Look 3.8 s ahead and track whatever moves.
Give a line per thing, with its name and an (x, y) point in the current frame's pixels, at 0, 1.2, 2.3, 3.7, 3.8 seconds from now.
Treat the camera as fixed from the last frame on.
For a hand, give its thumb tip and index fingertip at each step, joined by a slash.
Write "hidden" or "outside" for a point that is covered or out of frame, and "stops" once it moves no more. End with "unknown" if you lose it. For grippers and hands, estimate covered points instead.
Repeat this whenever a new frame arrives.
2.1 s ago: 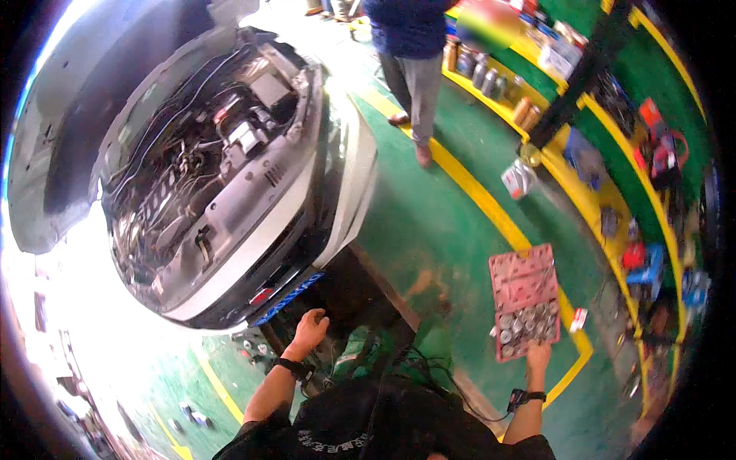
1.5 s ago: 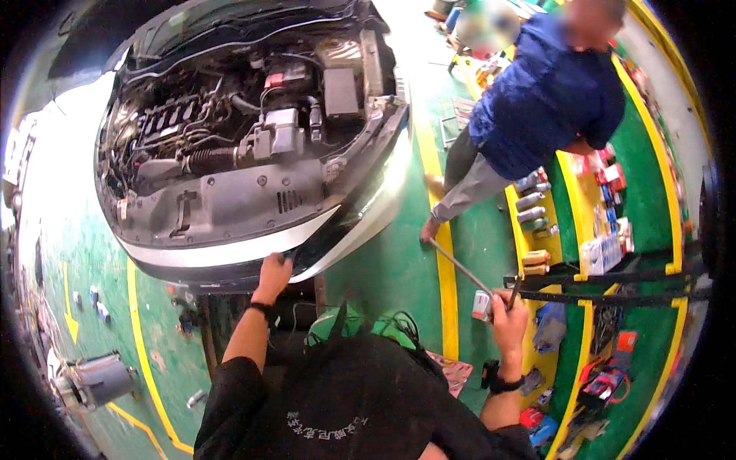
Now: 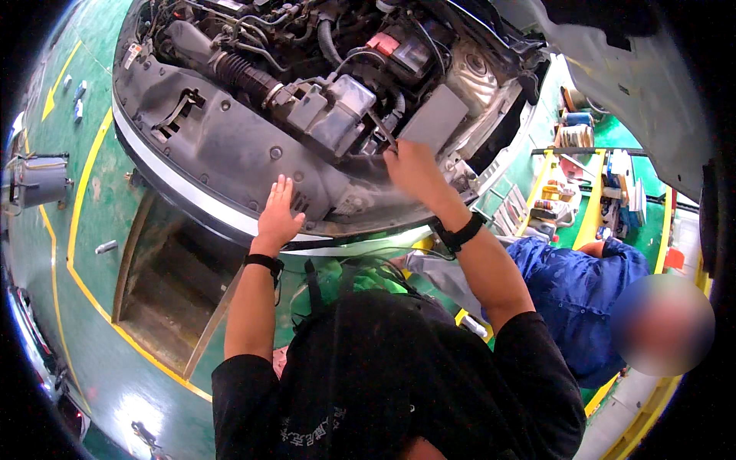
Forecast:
metal T-handle socket wrench: (386, 133) (374, 145) (379, 158) (392, 165) (400, 161)
left hand: (300, 215)/(289, 179) (382, 166)/(381, 150) (374, 155)/(372, 156) (379, 163)/(379, 162) (381, 163)/(381, 161)
right hand: (385, 152)/(397, 158) (371, 145)/(380, 142) (394, 127)/(410, 112) (409, 173)/(420, 179) (423, 150)/(432, 160)

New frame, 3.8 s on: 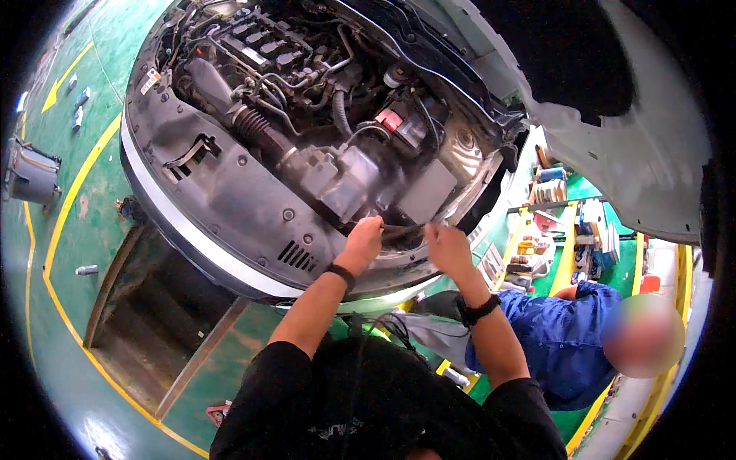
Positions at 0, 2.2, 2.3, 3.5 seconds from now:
metal T-handle socket wrench: (400, 229) (336, 205) (338, 208) (344, 227)
left hand: (381, 229)/(381, 228) (352, 214)/(350, 204) (349, 217)/(349, 207) (358, 225)/(358, 216)
right hand: (423, 222)/(429, 229) (361, 226)/(362, 214) (358, 225)/(356, 218) (350, 225)/(348, 222)

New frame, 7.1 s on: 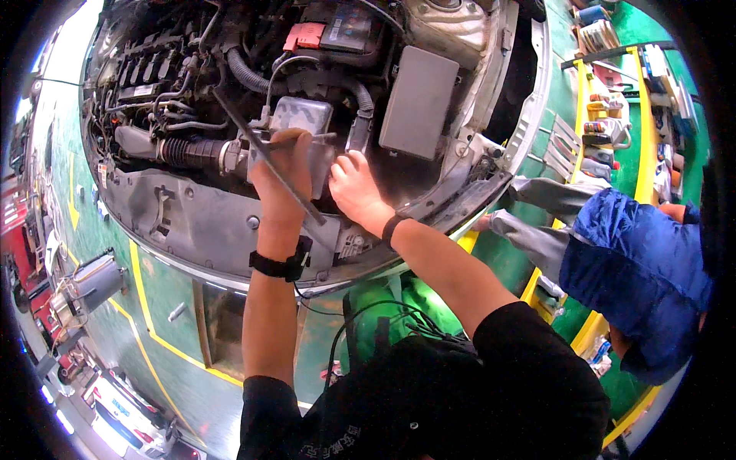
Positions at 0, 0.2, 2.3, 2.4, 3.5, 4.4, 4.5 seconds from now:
metal T-handle socket wrench: (276, 149) (279, 146) (303, 132) (309, 146) (354, 112) (357, 105) (348, 116)
left hand: (304, 139)/(303, 137) (306, 135)/(303, 133) (342, 132)/(339, 120) (343, 126)/(341, 113) (347, 128)/(350, 123) stops
right hand: (337, 184)/(338, 182) (337, 186)/(337, 183) (247, 150)/(271, 128) (262, 212)/(285, 182) (399, 147)/(393, 133) (325, 125)/(333, 119) (323, 123)/(333, 117)

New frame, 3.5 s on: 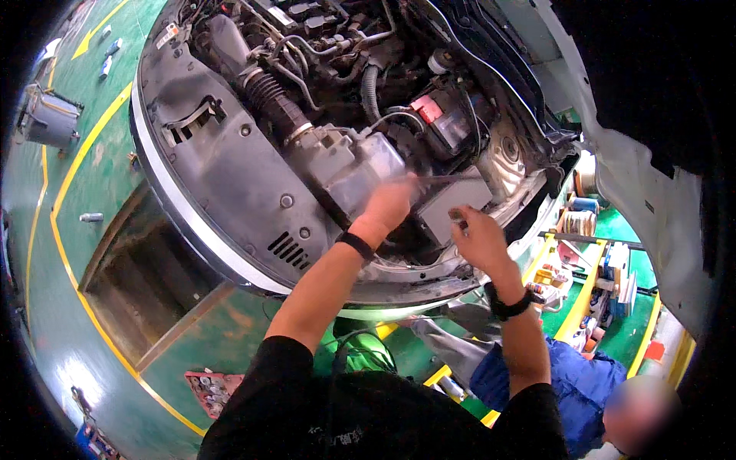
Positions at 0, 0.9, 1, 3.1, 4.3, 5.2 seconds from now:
metal T-handle socket wrench: (420, 182) (433, 180) (420, 183) (438, 174) (424, 185) (449, 185)
left hand: (407, 188)/(410, 187) (412, 192)/(411, 186) (408, 189)/(406, 184) (414, 188)/(410, 180) (409, 189)/(400, 186) (244, 189)/(235, 166)
right hand: (452, 224)/(451, 213) (414, 178)/(415, 178) (414, 177)/(417, 176) (418, 170)/(420, 173) (414, 178)/(415, 180) (434, 187)/(430, 181)

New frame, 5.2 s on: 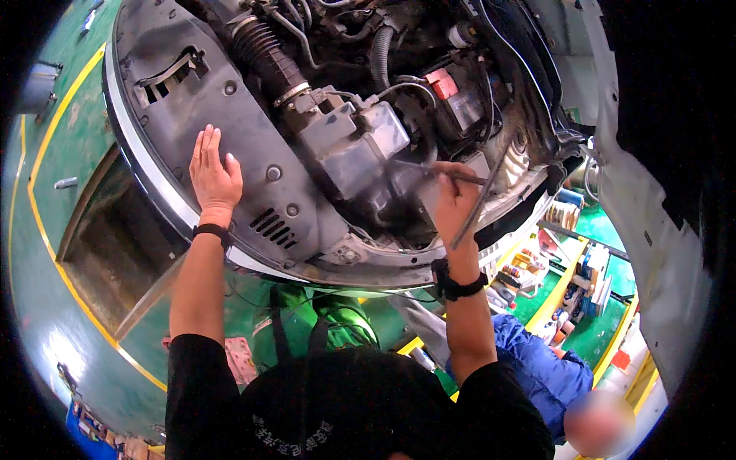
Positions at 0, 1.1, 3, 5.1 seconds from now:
metal T-handle socket wrench: (462, 177) (339, 113) (321, 86) (320, 89)
left hand: (227, 156)/(217, 129) (227, 162)/(218, 132) (230, 162)/(219, 133) (302, 110)/(299, 98)
right hand: (446, 176)/(443, 168) (315, 116)/(315, 108) (333, 80)/(312, 67) (306, 121)/(321, 108)

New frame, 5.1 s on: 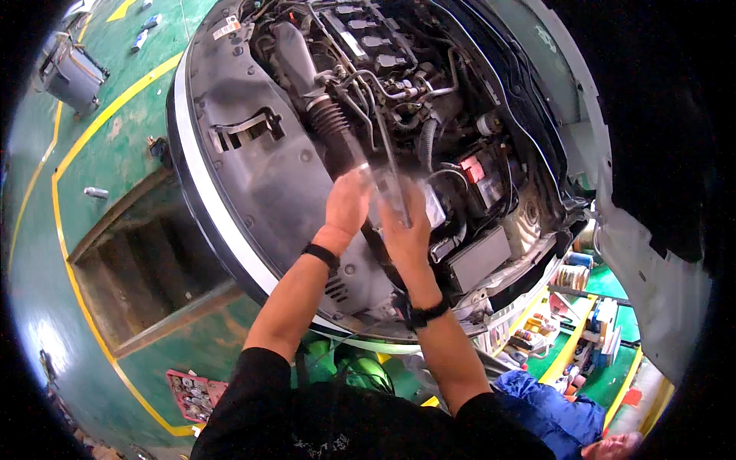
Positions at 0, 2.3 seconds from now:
metal T-handle socket wrench: (389, 172) (361, 177)
left hand: (367, 187)/(366, 176) (360, 193)/(354, 193)
right hand: (383, 199)/(394, 190) (373, 187)/(375, 166)

